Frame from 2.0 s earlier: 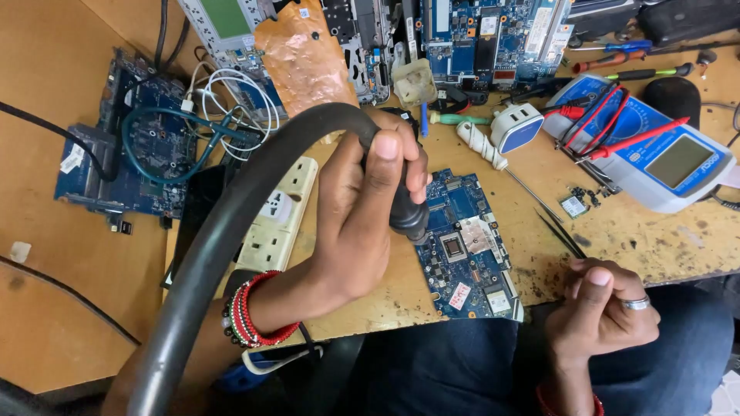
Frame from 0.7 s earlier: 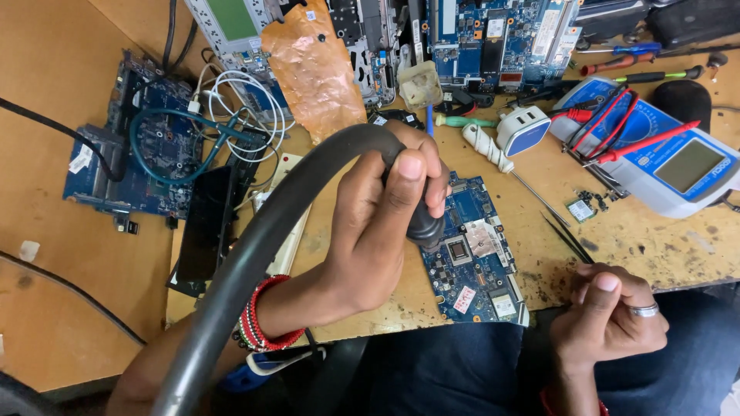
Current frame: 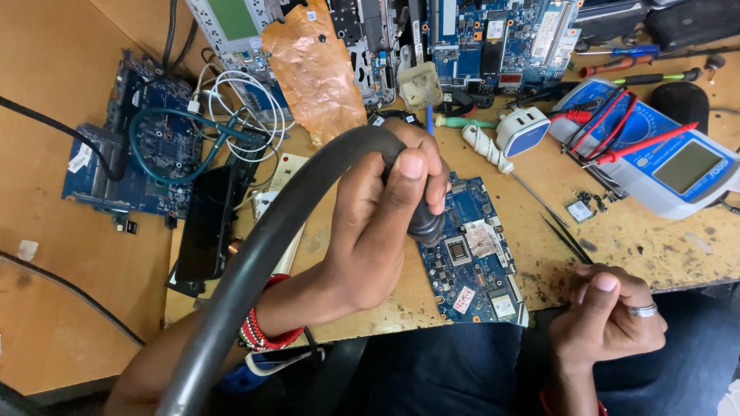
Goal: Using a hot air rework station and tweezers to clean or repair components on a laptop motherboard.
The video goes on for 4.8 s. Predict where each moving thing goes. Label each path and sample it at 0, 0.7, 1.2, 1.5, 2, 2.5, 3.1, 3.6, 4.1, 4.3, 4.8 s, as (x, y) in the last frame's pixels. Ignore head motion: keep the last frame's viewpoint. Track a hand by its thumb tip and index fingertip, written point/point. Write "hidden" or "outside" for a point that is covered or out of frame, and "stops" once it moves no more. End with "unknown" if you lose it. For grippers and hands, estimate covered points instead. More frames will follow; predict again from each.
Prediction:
black hot air gun with hose: (416, 200) (415, 198) (415, 196) (415, 194) (418, 199) (423, 201) (427, 202) (427, 202) (427, 202) (431, 200) (438, 204)
left hand: (413, 163)/(434, 179) (412, 160)/(433, 177) (406, 160)/(431, 176) (404, 156)/(429, 174) (408, 167)/(434, 180) (408, 166)/(439, 182) (413, 172)/(441, 184) (414, 170)/(444, 186) (414, 172)/(444, 186) (417, 175)/(448, 186) (422, 182)/(456, 188)

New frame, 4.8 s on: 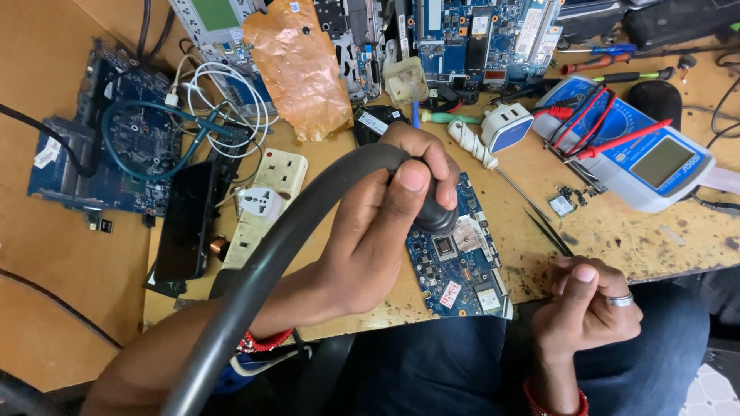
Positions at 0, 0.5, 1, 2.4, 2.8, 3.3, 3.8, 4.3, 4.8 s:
black hot air gun with hose: (428, 198) (421, 197) (425, 197) (423, 202) (420, 208) (421, 206) (424, 208) stops
left hand: (412, 174)/(445, 182) (409, 172)/(436, 186) (415, 170)/(439, 197) (414, 169)/(434, 206) (409, 172)/(436, 193) (409, 171)/(437, 190) (412, 173)/(441, 193) stops

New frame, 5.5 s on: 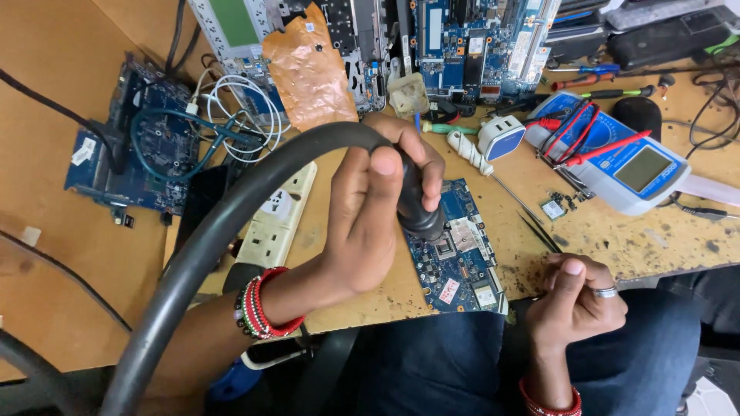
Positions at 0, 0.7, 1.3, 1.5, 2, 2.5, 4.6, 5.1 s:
black hot air gun with hose: (409, 187) (477, 160) (450, 151) (454, 149) (458, 142) (459, 169) hidden hidden
left hand: (386, 159)/(419, 165) (464, 112)/(500, 152) (426, 104)/(468, 136) (437, 104)/(474, 137) (433, 100)/(461, 131) (454, 138)/(450, 145) unknown
right hand: (581, 263)/(554, 262) (588, 266)/(560, 262) (586, 268)/(560, 265) (586, 267)/(559, 264) (572, 257)/(547, 270) (590, 274)/(558, 275) outside/(727, 248) outside

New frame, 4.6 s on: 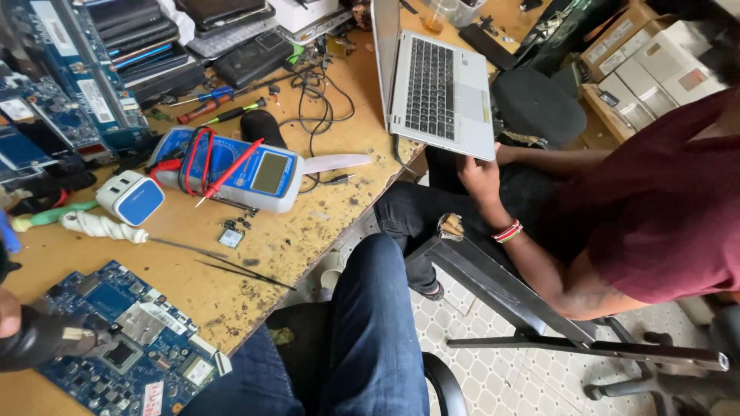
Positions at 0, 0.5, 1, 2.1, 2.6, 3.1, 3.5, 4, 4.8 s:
right hand: (357, 200)/(341, 198) (498, 148)/(473, 145) (202, 364)/(198, 380) (174, 327)/(163, 330) (245, 303)/(237, 302) (236, 296)/(231, 296) (231, 299)/(230, 298) (231, 298)/(229, 297) (36, 277)/(39, 333)

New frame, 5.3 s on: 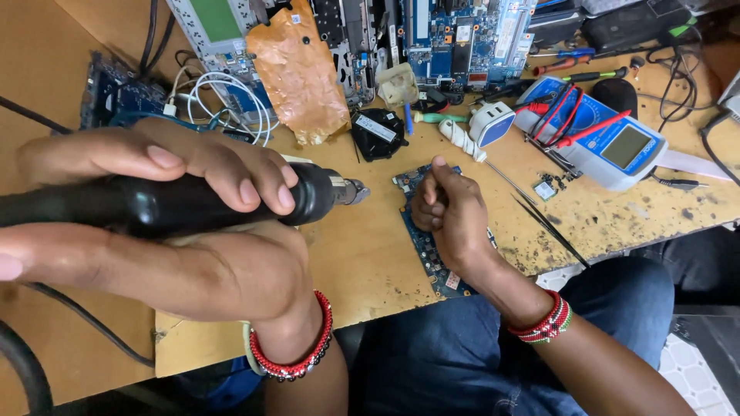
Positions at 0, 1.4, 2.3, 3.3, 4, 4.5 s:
black hot air gun with hose: (202, 202) (226, 204) (446, 167) (449, 176) (442, 168) (436, 167)
left hand: (49, 267)/(171, 171) (113, 267)/(222, 183) (425, 140)/(456, 155) (428, 147)/(460, 160) (420, 148)/(456, 157) (422, 149)/(455, 160)
right hand: (438, 161)/(435, 202) (445, 167)/(441, 209) (591, 230)/(548, 258) (570, 244)/(536, 264) (560, 246)/(526, 268) (554, 249)/(524, 270)

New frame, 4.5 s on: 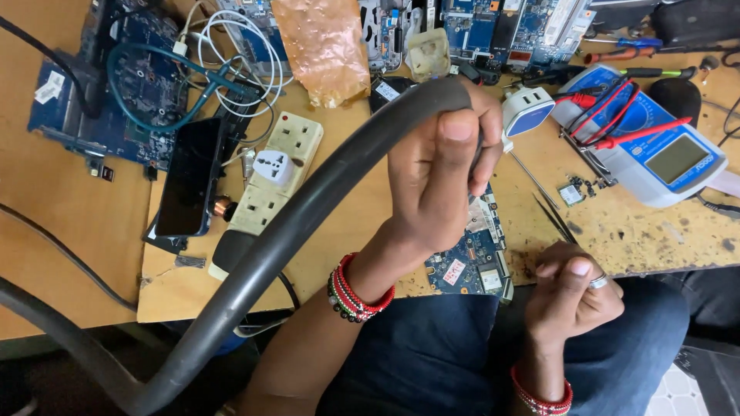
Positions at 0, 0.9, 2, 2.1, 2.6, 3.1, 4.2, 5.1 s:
black hot air gun with hose: (474, 150) (482, 161) (488, 161) (489, 161) (493, 162) (495, 165) (497, 165) (504, 170)
left hand: (462, 125)/(498, 145) (465, 124)/(502, 145) (469, 123)/(504, 148) (470, 124)/(505, 148) (476, 126)/(510, 152) (481, 128)/(514, 156) (481, 126)/(513, 158) (489, 131)/(521, 165)

